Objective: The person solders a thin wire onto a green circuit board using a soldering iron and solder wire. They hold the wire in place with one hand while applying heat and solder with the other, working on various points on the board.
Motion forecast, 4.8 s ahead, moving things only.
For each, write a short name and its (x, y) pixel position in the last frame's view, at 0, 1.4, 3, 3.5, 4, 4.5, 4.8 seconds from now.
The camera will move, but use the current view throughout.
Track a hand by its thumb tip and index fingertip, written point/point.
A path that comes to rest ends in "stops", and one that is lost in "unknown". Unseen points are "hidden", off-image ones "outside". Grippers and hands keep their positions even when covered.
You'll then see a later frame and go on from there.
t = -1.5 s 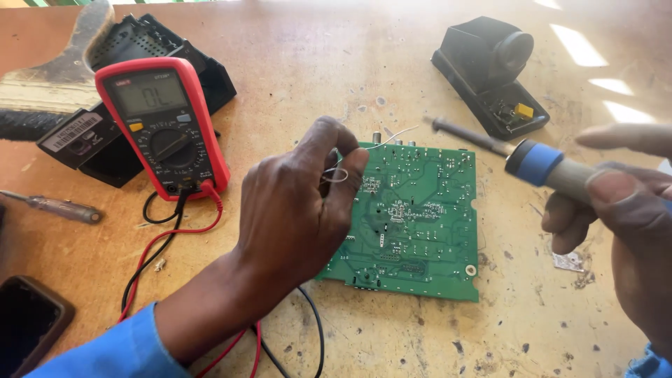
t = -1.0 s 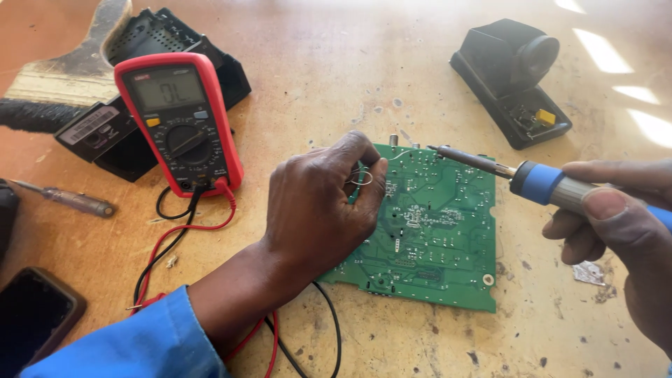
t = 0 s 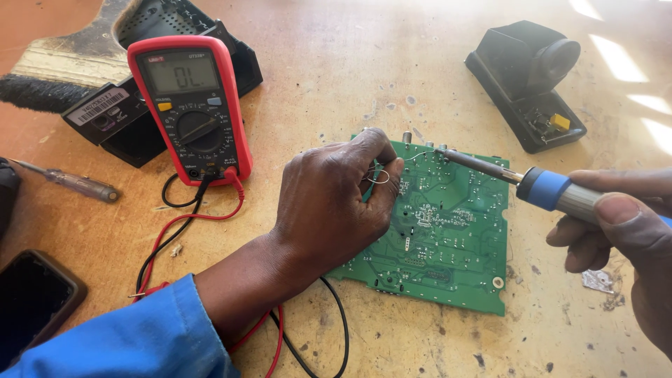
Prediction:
soldering iron with blue and grey handle: (546, 190) (545, 195) (628, 155) (566, 194) (573, 177) (572, 168) (567, 168)
right hand: (612, 199)/(571, 181) (606, 206)/(571, 190) (657, 185)/(617, 196) (639, 200)/(590, 179) (638, 174)/(592, 161) (631, 164)/(584, 152) (628, 169)/(583, 155)

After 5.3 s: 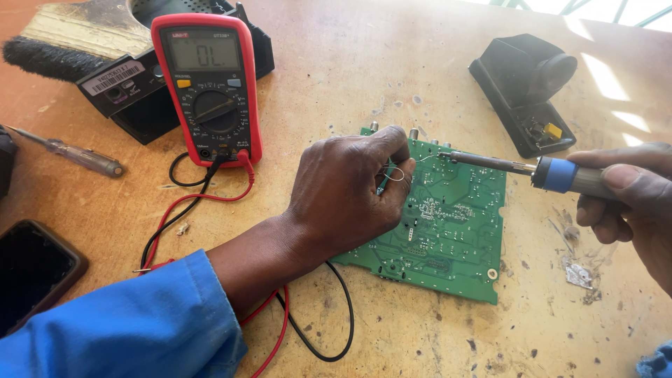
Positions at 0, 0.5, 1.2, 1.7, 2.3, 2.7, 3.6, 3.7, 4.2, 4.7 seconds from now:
soldering iron with blue and grey handle: (559, 175) (558, 176) (562, 173) (562, 176) (537, 185) (535, 192) (533, 194) (533, 193) (543, 186) (572, 188)
left hand: (408, 167)/(396, 169) (407, 167)/(396, 168) (404, 163)/(394, 162) (404, 162)/(393, 164) (404, 164)/(390, 168) (403, 169)/(392, 167) (403, 168)/(393, 166) (403, 168)/(393, 166) (403, 163)/(392, 165) (417, 162)/(409, 162)
right hand: (613, 177)/(573, 162) (613, 179)/(573, 163) (622, 171)/(577, 158) (626, 181)/(576, 162) (596, 191)/(553, 172) (594, 201)/(555, 178) (587, 207)/(555, 183) (587, 207)/(556, 182) (603, 199)/(565, 172) (637, 200)/(591, 175)

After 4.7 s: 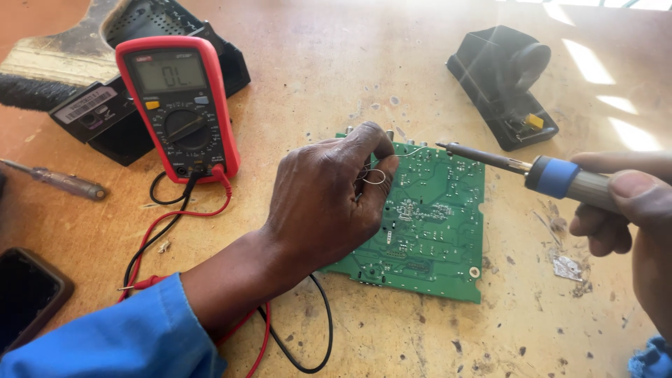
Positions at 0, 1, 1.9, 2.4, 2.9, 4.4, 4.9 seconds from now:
soldering iron with blue and grey handle: (555, 177) (536, 176) (534, 175) (536, 173) (604, 121) (530, 182) (539, 178)
thin looped solder wire: (385, 167) (395, 166) (394, 166) (395, 167) (390, 154) (398, 170) (396, 168)
left hand: (389, 163)/(381, 164) (395, 165)/(390, 167) (395, 163)/(388, 163) (395, 164)/(390, 164) (391, 152)/(382, 148) (392, 171)/(385, 173) (394, 164)/(387, 168)
right hand: (620, 186)/(574, 163) (599, 177)/(557, 164) (587, 179)/(554, 159) (591, 177)/(556, 160) outside/(629, 112) (585, 188)/(553, 183) (597, 185)/(562, 179)

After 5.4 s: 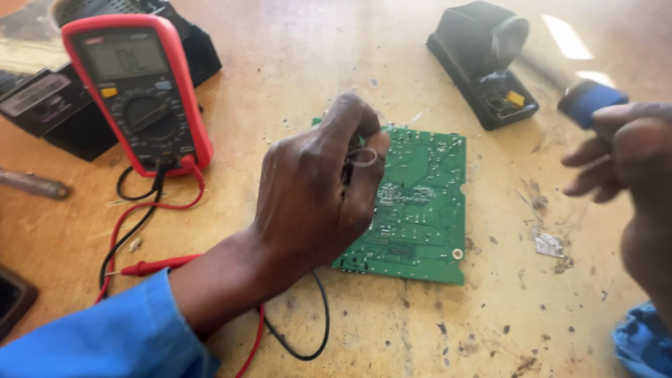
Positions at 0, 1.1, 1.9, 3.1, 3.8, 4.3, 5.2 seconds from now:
soldering iron with blue and grey handle: (593, 105) (519, 126) (573, 173) (585, 156) (584, 154) (584, 155) (590, 154)
thin looped solder wire: (370, 152) (442, 204) (409, 157) stops
left hand: (382, 143)/(374, 149) (427, 203)/(436, 199) (411, 148)/(395, 155) (407, 150)/(396, 155) (410, 150)/(396, 157) (410, 149)/(403, 154) (411, 149)/(396, 155)
right hand: (639, 144)/(591, 136) (507, 196)/(532, 160) (627, 187)/(588, 149) (640, 155)/(591, 137) (638, 159)/(591, 138) (638, 159)/(590, 137) (644, 154)/(597, 133)

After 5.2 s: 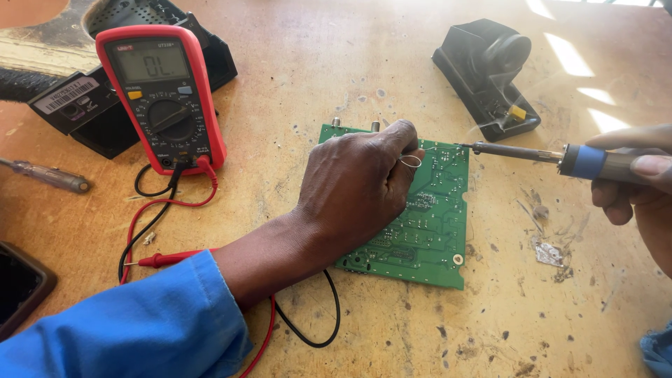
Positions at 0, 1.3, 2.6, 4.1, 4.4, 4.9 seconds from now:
left hand: (414, 154)/(400, 159) (417, 153)/(403, 160) (420, 160)/(404, 165) (422, 161)/(411, 164) stops

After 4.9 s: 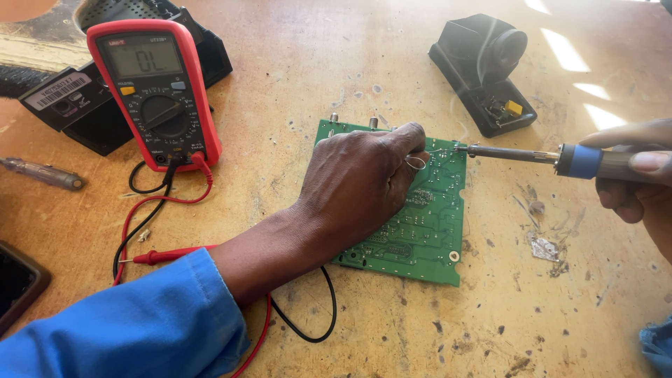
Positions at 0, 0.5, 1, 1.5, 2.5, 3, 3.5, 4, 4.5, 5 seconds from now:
right hand: (633, 158)/(584, 143) (638, 158)/(586, 143) (638, 157)/(588, 142) (633, 160)/(585, 144) (635, 161)/(585, 145) (648, 154)/(595, 144) (634, 160)/(586, 144) (635, 158)/(585, 143) (638, 157)/(587, 143) (639, 166)/(593, 146)

